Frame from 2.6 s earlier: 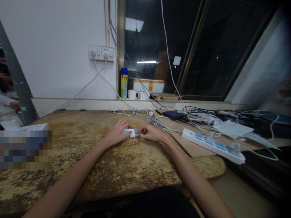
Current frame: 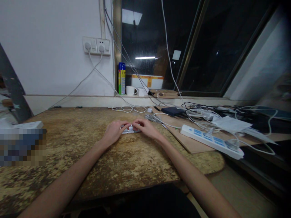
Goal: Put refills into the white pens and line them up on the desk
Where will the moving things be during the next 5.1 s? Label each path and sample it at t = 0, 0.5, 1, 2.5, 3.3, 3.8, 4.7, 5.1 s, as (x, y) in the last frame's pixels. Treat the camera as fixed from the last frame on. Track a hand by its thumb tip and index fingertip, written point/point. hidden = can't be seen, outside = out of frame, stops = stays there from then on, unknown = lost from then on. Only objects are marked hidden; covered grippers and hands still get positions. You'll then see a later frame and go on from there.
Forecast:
white pen with grey grip: (130, 126) (131, 126) (130, 126) (123, 124) (118, 121) stops
thin dark pen refill: hidden hidden hidden (132, 122) (136, 116) (135, 117) (137, 116) (137, 116)
left hand: (130, 125)/(131, 126) (131, 125)/(131, 128) (131, 125)/(130, 129) (128, 123)/(130, 122) (123, 120)/(123, 119) (122, 121)/(123, 119) (123, 122)/(125, 120) (124, 122)/(126, 120)
right hand: (133, 125)/(132, 127) (133, 128)/(131, 125) (133, 125)/(132, 126) (136, 121)/(135, 124) (142, 115)/(141, 118) (141, 117)/(140, 117) (145, 112)/(143, 120) (144, 113)/(142, 120)

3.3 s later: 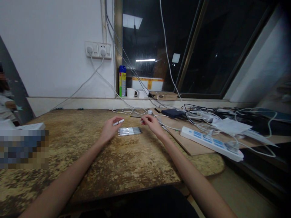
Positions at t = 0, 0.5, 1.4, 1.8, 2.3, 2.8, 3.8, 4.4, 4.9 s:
left hand: (123, 122)/(124, 120) (122, 123)/(124, 121) (124, 124)/(126, 122) (124, 124)/(126, 122) (124, 124)/(126, 121) (124, 123)/(125, 121) (125, 123)/(127, 121) (125, 122)/(127, 120) (129, 125)/(131, 123)
right hand: (142, 117)/(141, 120) (141, 119)/(140, 118) (145, 114)/(143, 121) (144, 114)/(143, 121) (141, 118)/(140, 120) (141, 119)/(140, 119) (146, 113)/(144, 123) (146, 113)/(144, 123) (138, 121)/(138, 126)

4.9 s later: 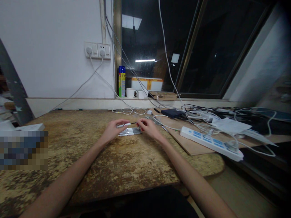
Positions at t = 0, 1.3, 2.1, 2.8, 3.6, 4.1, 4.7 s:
white pen with grey grip: (124, 125) (123, 125) (125, 125) (127, 126) (128, 126) stops
right hand: (137, 121)/(138, 127) (143, 119)/(140, 118) (137, 120)/(134, 121) (137, 122)/(134, 123) stops

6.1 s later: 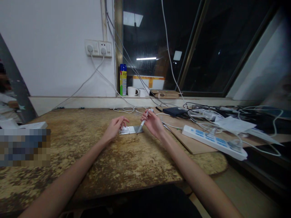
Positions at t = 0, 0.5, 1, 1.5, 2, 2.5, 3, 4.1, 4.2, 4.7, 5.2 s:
white pen with grey grip: (143, 122) (147, 121) (148, 120) (149, 119) (149, 119) (148, 119) (148, 119) (148, 120) (148, 120) (148, 119) (138, 119)
left hand: (125, 117)/(129, 122) (122, 116)/(126, 122) (120, 117)/(124, 122) (121, 117)/(124, 123) (121, 118)/(124, 123) (121, 118)/(125, 123) (121, 118)/(124, 123) (122, 118)/(125, 123) (122, 118)/(125, 123) (122, 118)/(125, 123) (127, 119)/(130, 118)
right hand: (148, 110)/(147, 112) (155, 109)/(154, 112) (157, 108)/(155, 109) (159, 107)/(155, 108) (159, 107)/(156, 108) (157, 108)/(155, 107) (158, 107)/(156, 107) (156, 108)/(155, 107) (156, 108)/(154, 107) (155, 107)/(154, 110) (139, 118)/(139, 116)

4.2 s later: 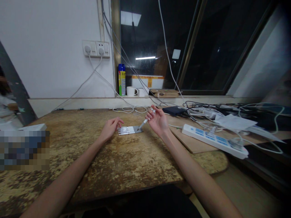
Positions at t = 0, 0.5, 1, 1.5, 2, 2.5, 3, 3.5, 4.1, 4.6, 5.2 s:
white pen with grey grip: (146, 120) (146, 119) (137, 119) (132, 122) (128, 136) (129, 144) stops
white pen with grey grip: hidden hidden hidden hidden hidden (130, 132) (130, 132) (129, 131) (130, 126) (132, 126) (130, 124)
left hand: (120, 118)/(124, 124) (121, 118)/(125, 124) (126, 119)/(129, 118) (127, 121)/(127, 121) (122, 139)/(121, 139) (122, 150)/(120, 147) (126, 131)/(126, 132) (127, 134)/(126, 133) (128, 126)/(127, 127) (127, 128)/(127, 130) (125, 125)/(125, 127)
right hand: (155, 108)/(153, 107) (154, 107)/(153, 109) (137, 118)/(137, 116) (140, 117)/(138, 122) (138, 137)/(137, 136) (137, 146)/(137, 144) (140, 132)/(139, 131) (137, 130)/(137, 130) (137, 129)/(135, 130) (142, 131)/(137, 130) (138, 126)/(136, 126)

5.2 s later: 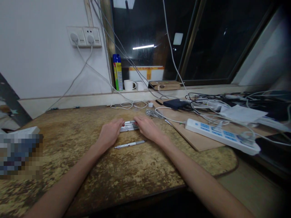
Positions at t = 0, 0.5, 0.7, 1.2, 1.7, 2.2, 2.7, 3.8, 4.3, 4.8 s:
white pen with grey grip: (129, 122) (128, 123) (128, 124) (130, 123) (129, 123) (130, 124) (130, 124) (121, 121) (120, 122) (119, 119)
left hand: (123, 124)/(123, 126) (123, 124)/(124, 126) (124, 124)/(124, 127) (125, 125)/(125, 129) (124, 124)/(125, 128) (125, 125)/(126, 130) (126, 124)/(126, 132) (120, 123)/(128, 120) (120, 123)/(129, 120) (119, 121)/(124, 116)
right hand: (137, 124)/(135, 125) (132, 125)/(132, 122) (134, 123)/(133, 125) (133, 125)/(132, 124) (131, 126)/(131, 122) (133, 126)/(132, 124) (132, 124)/(131, 122) (140, 117)/(138, 115) (137, 118)/(136, 123) (144, 113)/(142, 118)

